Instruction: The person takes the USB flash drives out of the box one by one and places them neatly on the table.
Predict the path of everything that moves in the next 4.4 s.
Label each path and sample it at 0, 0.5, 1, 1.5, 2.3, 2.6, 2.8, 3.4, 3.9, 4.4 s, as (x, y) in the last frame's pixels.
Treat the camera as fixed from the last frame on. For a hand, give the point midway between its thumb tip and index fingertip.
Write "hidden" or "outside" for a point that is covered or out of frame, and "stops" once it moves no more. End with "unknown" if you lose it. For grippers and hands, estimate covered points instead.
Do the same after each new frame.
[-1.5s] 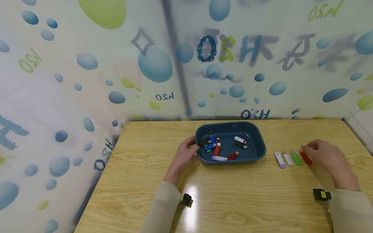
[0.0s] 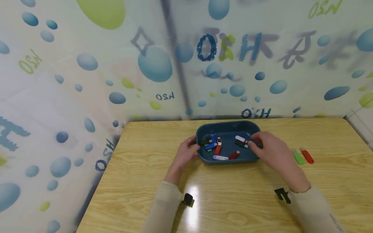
dark red USB flash drive: (234, 155) (234, 155) (232, 156) (232, 148) (231, 147) (232, 147) (234, 144) (240, 137) (252, 133) (271, 132)
right hand: (248, 143) (234, 148) (231, 153) (229, 150) (229, 149) (230, 149) (232, 147) (236, 141) (248, 137) (267, 135)

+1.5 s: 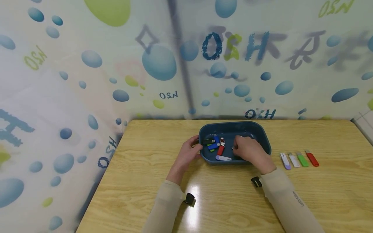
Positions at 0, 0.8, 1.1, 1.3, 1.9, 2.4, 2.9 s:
dark red USB flash drive: (235, 149) (235, 148) (235, 147) (238, 145) (244, 138) (256, 134) (276, 134)
right hand: (232, 150) (232, 150) (233, 149) (235, 148) (240, 141) (252, 138) (271, 136)

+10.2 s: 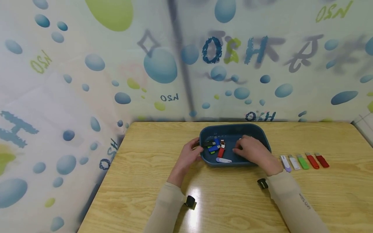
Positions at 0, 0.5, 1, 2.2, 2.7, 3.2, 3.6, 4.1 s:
black USB flash drive: hidden (242, 148) (240, 148) (245, 143) (255, 143) (262, 138) (271, 138) (292, 144)
right hand: (233, 150) (242, 149) (238, 150) (240, 145) (248, 145) (256, 141) (263, 140) (287, 146)

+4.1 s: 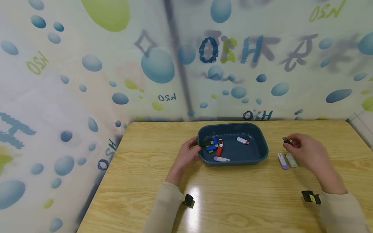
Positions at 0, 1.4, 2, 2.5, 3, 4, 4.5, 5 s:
black USB flash drive: (288, 142) (328, 153) (330, 156) (331, 159) stops
right hand: (283, 144) (329, 155) unknown

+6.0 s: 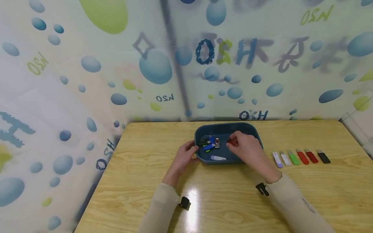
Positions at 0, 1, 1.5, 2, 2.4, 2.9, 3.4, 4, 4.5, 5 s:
red USB flash drive: (231, 142) (276, 146) (285, 156) (287, 171) (285, 173) (285, 174) hidden hidden hidden hidden
right hand: (226, 143) (269, 148) (280, 159) (282, 173) (280, 176) (281, 177) (281, 176) (257, 156) (231, 153) (218, 150)

